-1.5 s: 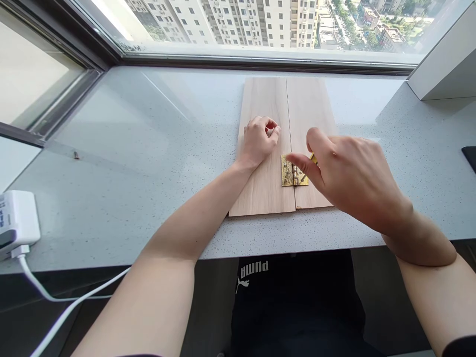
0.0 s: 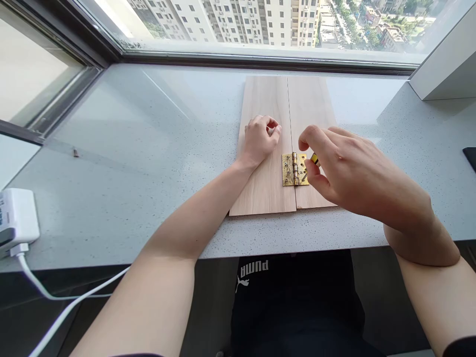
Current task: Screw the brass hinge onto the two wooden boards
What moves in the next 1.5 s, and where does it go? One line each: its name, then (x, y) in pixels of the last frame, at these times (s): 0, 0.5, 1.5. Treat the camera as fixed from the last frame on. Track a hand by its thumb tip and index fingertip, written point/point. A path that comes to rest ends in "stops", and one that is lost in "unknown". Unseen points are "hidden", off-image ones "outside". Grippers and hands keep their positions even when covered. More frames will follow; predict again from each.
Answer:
yellow and black screwdriver: (315, 160) (307, 167) (309, 163)
right hand: (311, 158)/(296, 152) (306, 163)/(292, 169) (302, 161)/(294, 150)

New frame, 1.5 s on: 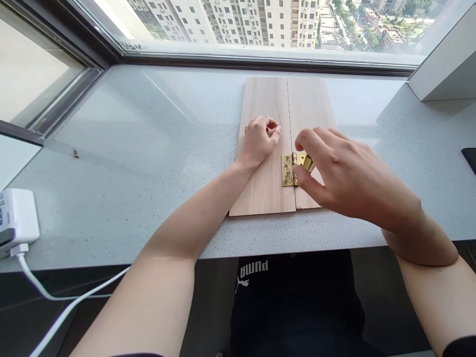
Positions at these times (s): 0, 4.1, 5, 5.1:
yellow and black screwdriver: (308, 164) (335, 146) (347, 127) (349, 124)
small metal screw: hidden (303, 174) (287, 147) (286, 144)
left hand: (279, 128)/(276, 131) (305, 179)/(298, 185) stops
right hand: (301, 162)/(293, 151) (333, 136)/(333, 141) unknown

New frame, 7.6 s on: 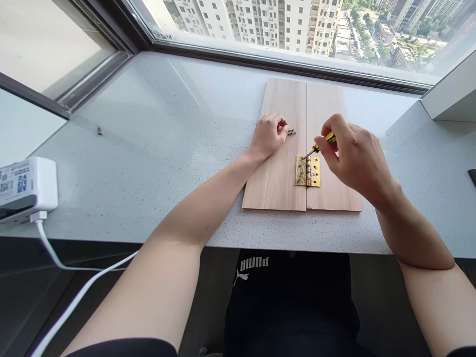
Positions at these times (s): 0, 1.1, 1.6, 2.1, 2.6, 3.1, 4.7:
yellow and black screwdriver: (321, 145) (321, 144) (318, 143) (307, 142) (313, 137) hidden (308, 138)
right hand: (323, 139)/(318, 139) (323, 139)/(317, 138) (311, 139)/(306, 140) (298, 127)/(290, 136) (316, 108)/(297, 128) (269, 143)/(275, 159) (304, 121)/(299, 130)

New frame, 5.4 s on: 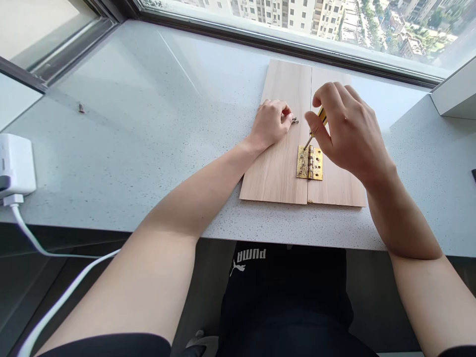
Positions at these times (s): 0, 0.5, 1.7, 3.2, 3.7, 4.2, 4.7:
right hand: (302, 111)/(308, 113) (311, 113)/(305, 117) (311, 116)/(302, 119) (308, 112)/(314, 118) (303, 113)/(310, 124) (303, 116)/(309, 122) (311, 113)/(308, 117)

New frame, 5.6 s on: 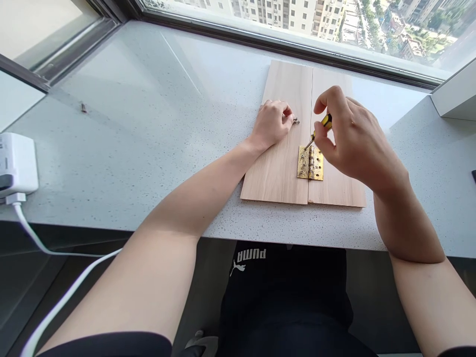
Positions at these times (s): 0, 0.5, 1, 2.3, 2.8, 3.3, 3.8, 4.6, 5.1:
left hand: (294, 117)/(294, 119) (298, 117)/(295, 117) (293, 117)/(291, 120) (295, 116)/(291, 120) (298, 118)/(295, 118) (297, 118)/(294, 118) (295, 117)/(294, 119) (295, 117)/(293, 118) (298, 138)/(305, 133)
right hand: (312, 120)/(307, 120) (312, 121)/(312, 117) (318, 115)/(309, 120) (305, 118)/(314, 131) (310, 122)/(316, 121) (314, 126)/(316, 123) (314, 109)/(309, 95) (321, 110)/(309, 115) (323, 115)/(308, 97)

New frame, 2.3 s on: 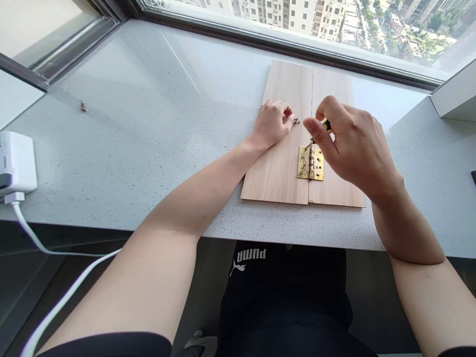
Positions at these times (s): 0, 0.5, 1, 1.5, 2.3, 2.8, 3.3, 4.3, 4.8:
yellow and black screwdriver: (321, 132) (323, 132) (324, 131) (320, 122) (321, 126) (323, 127) (321, 123) (350, 101) (352, 104)
left hand: (295, 116)/(291, 121) (298, 119)/(295, 118) (297, 118)/(295, 118) (296, 118)/(294, 119) (295, 118)/(293, 119) (299, 138)/(306, 133) (299, 153)/(298, 153) (305, 149)/(300, 149) (308, 148)/(293, 151)
right hand: (306, 118)/(314, 131) (310, 122)/(317, 121) (315, 126)/(317, 124) (315, 110)/(309, 95) (322, 110)/(309, 115) (324, 115)/(309, 97) (318, 121)/(300, 104) (368, 90)/(350, 33) (361, 103)/(350, 51)

